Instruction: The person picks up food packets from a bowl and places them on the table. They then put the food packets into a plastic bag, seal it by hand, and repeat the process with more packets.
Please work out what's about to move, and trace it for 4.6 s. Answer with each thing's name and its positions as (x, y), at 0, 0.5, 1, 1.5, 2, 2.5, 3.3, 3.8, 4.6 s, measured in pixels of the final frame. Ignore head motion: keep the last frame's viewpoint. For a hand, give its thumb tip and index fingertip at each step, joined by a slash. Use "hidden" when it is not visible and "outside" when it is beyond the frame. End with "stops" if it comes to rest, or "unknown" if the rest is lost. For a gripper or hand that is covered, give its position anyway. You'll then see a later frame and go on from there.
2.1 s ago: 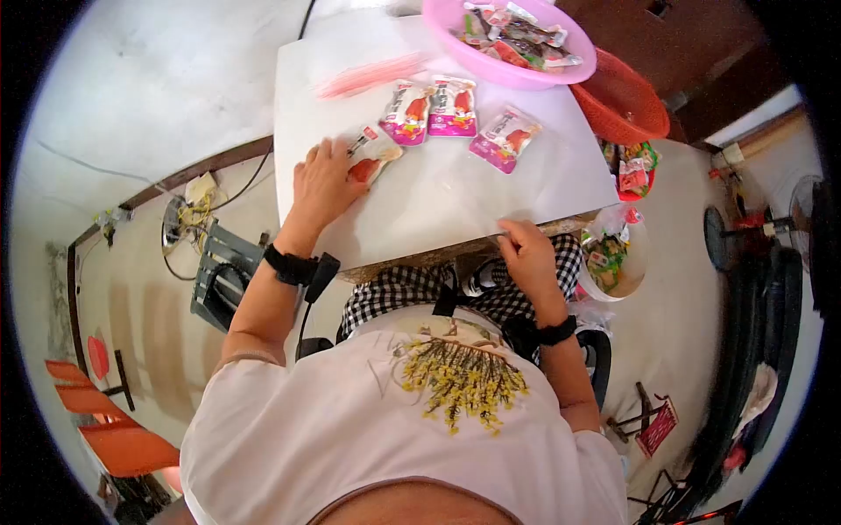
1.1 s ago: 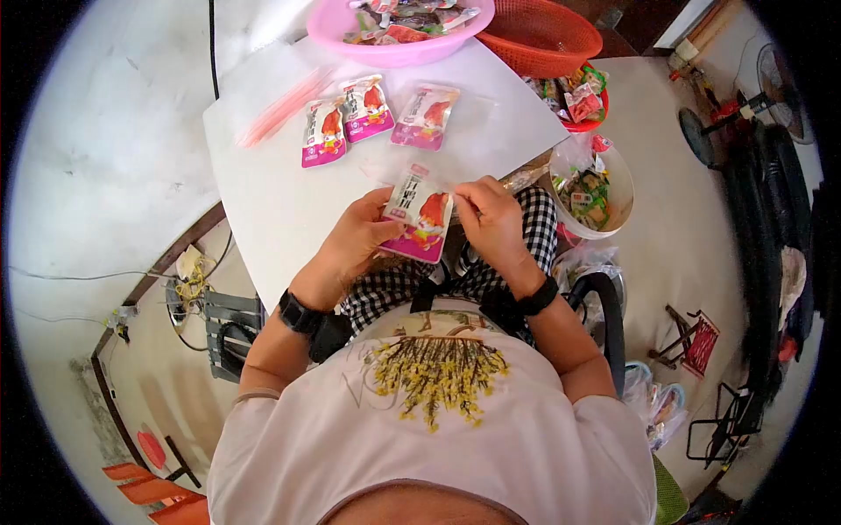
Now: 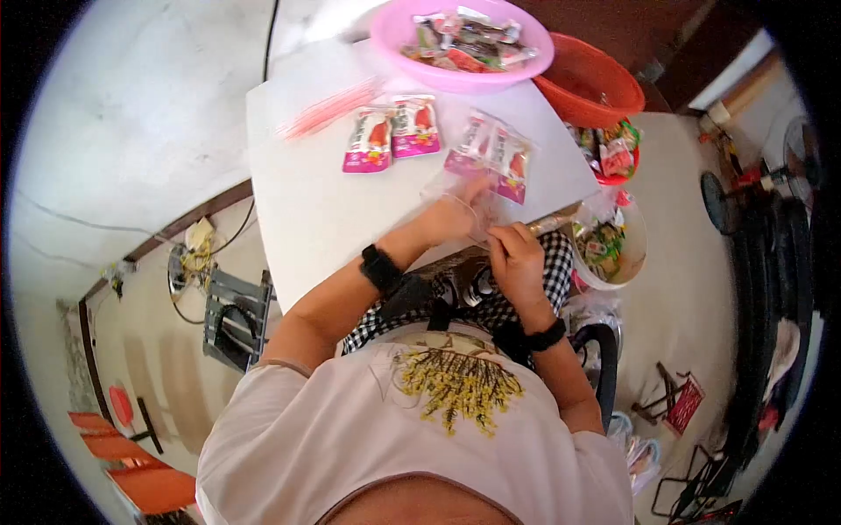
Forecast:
pink and white snack packet: (369, 138) (371, 137) (357, 141) (429, 240) (477, 161) (471, 152) (508, 160) stops
pink and white snack packet: (415, 125) (415, 125) (415, 125) (415, 125) (415, 125) (415, 125) (405, 135) (368, 239) (477, 193)
left hand: (485, 214)/(497, 186) (371, 152)/(344, 141) (352, 161)/(346, 152) (397, 248)/(407, 234) (460, 180)/(467, 163) (462, 181)/(469, 161) (394, 150)/(374, 126) (337, 238)/(348, 228) (449, 191)/(458, 188)
right hand: (492, 238)/(491, 230) (482, 238)/(483, 234) (484, 241)/(486, 237) (491, 219)/(491, 213) (486, 221)/(486, 213) (478, 225)/(479, 218) (483, 235)/(484, 229) (484, 229)/(486, 223) (488, 232)/(486, 218)

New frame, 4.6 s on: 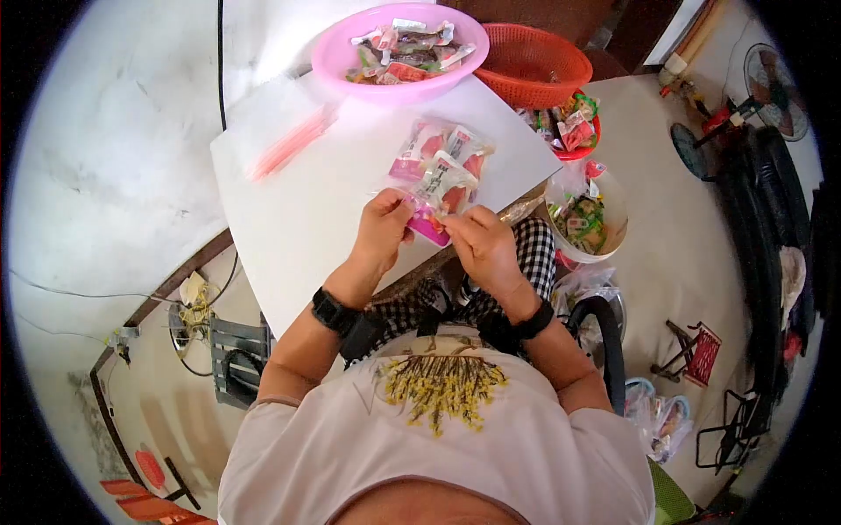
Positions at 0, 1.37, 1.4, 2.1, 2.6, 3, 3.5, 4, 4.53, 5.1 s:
pink and white snack packet: (439, 197) (437, 159) (437, 159) (437, 159) hidden hidden hidden hidden hidden hidden
clear zip bag: (438, 171) (427, 176) (427, 176) (427, 176) (427, 176) (436, 169) (443, 161) (448, 156) stops
red snack packet: (403, 72) (403, 72) (403, 72) (405, 50) (382, 176) (343, 252) (408, 225) (428, 223) (437, 203) (450, 150)
left hand: (410, 202)/(418, 197) (390, 264)/(381, 225) (393, 267)/(384, 227) unknown
right hand: (453, 233)/(448, 220) (410, 81)/(413, 68) (408, 79)/(411, 66) (407, 51)/(417, 44) (389, 182)/(384, 174) (426, 227)/(438, 204) (449, 201)/(451, 196) (470, 179)/(473, 171) (479, 186)/(481, 177) (448, 203)/(449, 192)

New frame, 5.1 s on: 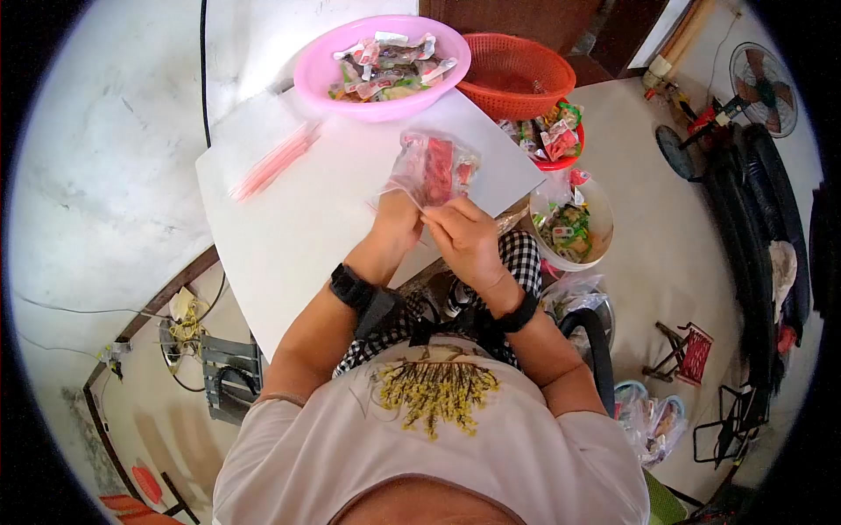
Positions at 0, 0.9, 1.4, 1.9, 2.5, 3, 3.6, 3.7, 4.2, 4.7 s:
clear zip bag: (431, 171) (426, 185) (425, 172) (396, 207) (371, 204) (375, 198) (370, 208) (370, 208) (371, 206) (375, 203)
red snack packet: (430, 168) (425, 166) (418, 164) (378, 208) (349, 208) (353, 204) (351, 209) (350, 210) (353, 208) (360, 200)
left hand: (426, 169)/(435, 151) (362, 233)/(381, 223) (357, 185)/(353, 178) (301, 189)/(296, 188) (277, 193)/(270, 193) (289, 184)/(292, 180) (299, 179)/(300, 179) (297, 178)/(300, 180) (316, 191)/(319, 168) (322, 158)/(329, 154)
right hand: (429, 221)/(429, 211) (448, 257)/(441, 244) (477, 184)/(481, 177) (442, 170)/(450, 168) (415, 169)/(426, 167) (418, 160)/(410, 138) (322, 193)/(325, 169) (321, 189)/(326, 172) (324, 176)/(337, 171) (361, 167)/(369, 158)

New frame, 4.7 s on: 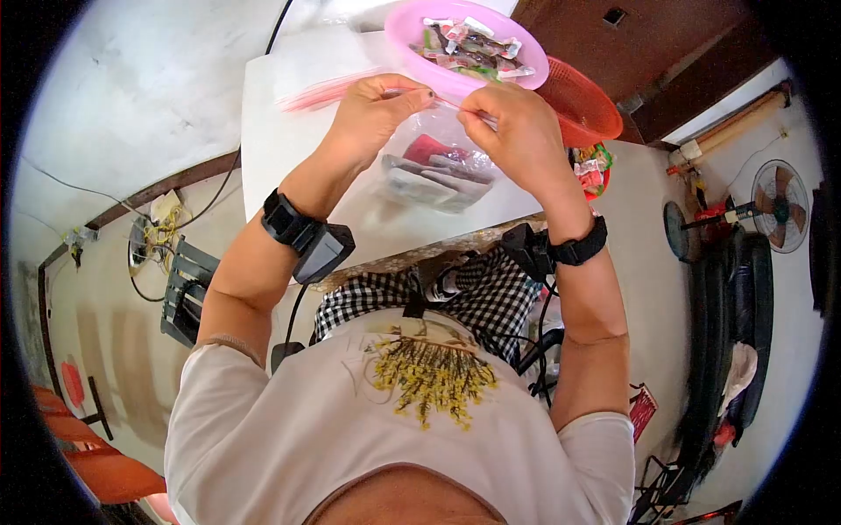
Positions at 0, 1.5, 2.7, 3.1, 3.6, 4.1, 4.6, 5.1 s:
clear zip bag: (436, 160) (441, 149) (438, 160) (441, 155) (595, 215) (621, 330) (576, 345) (519, 364)
red snack packet: (432, 150) (431, 145) (428, 150) (430, 149) (583, 194) (627, 327) hidden hidden
left hand: (428, 95)/(432, 95) (400, 82)/(408, 87) (477, 116)/(465, 111) (401, 101)/(396, 99) (453, 119)/(454, 115) (461, 231)/(491, 201) (449, 229)/(481, 200) (452, 228)/(481, 198)
right hand: (465, 117)/(474, 113) (525, 118)/(521, 125) (520, 114)/(517, 121) (522, 119)/(520, 124) (666, 199)/(662, 210) (650, 329)/(648, 325) (603, 346)/(603, 347) (544, 364)/(544, 366)

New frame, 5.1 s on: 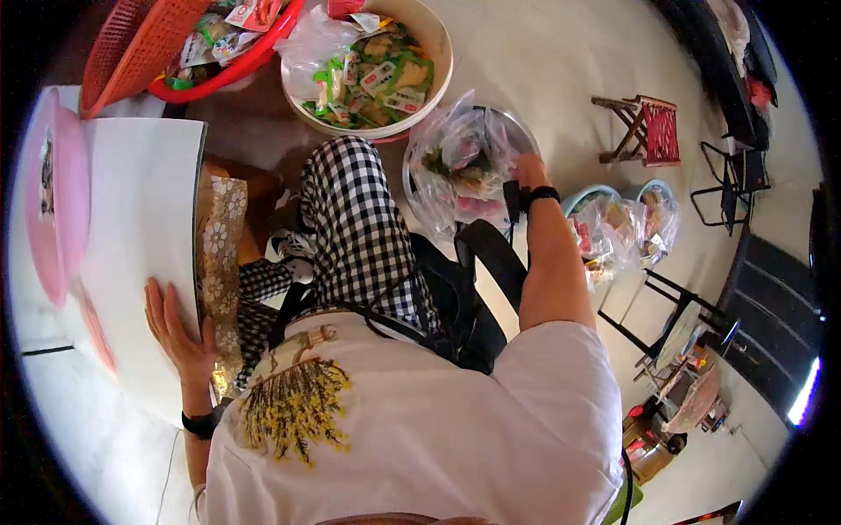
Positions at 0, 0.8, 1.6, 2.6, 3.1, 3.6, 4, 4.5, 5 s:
vacuum-packed drumstick: hidden hidden hidden (56, 156) hidden (80, 336) (128, 350) (116, 317) (122, 320)
left hand: (200, 315)/(167, 283) (210, 302)/(171, 265) (136, 350)/(121, 348) (131, 360)/(118, 361) stops
right hand: (507, 167)/(509, 168) (498, 136)/(504, 136) (50, 233)/(52, 218) (64, 156)/(62, 145) unknown

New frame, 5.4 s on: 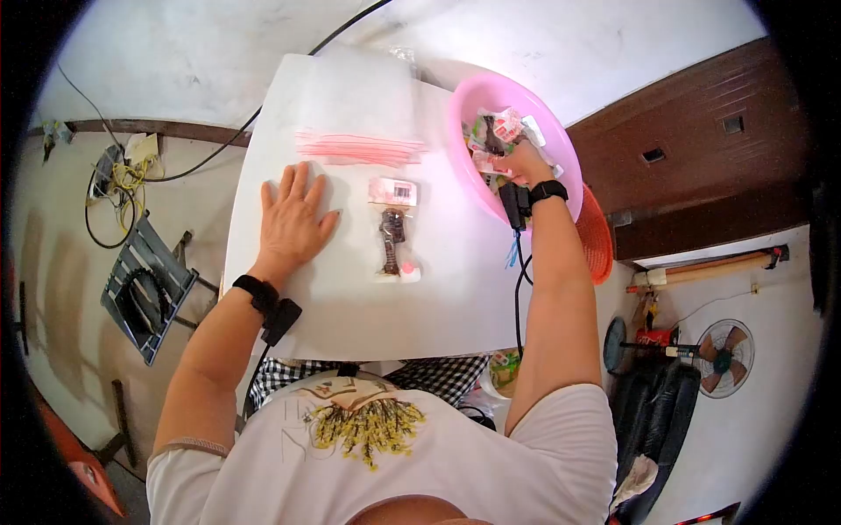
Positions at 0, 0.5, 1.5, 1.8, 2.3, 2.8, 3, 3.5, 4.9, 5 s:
vacuum-packed drumstick: (499, 160) (508, 131) (358, 240) stops
vacuum-packed drumstick: hidden hidden (502, 145) (502, 145) (508, 130) (439, 233) (437, 231) stops
vacuum-packed drumstick: hidden hidden hidden hidden hidden (543, 191) (543, 191) (545, 186) (481, 250) (467, 244)
right hand: (490, 160)/(501, 159) (539, 120)/(539, 118) (516, 158)/(520, 149) (504, 174)/(516, 163) (523, 162)/(530, 160) (456, 269)/(459, 268) (435, 267)/(440, 264) (543, 201)/(554, 202) (508, 279)/(503, 273) (480, 275)/(478, 267)

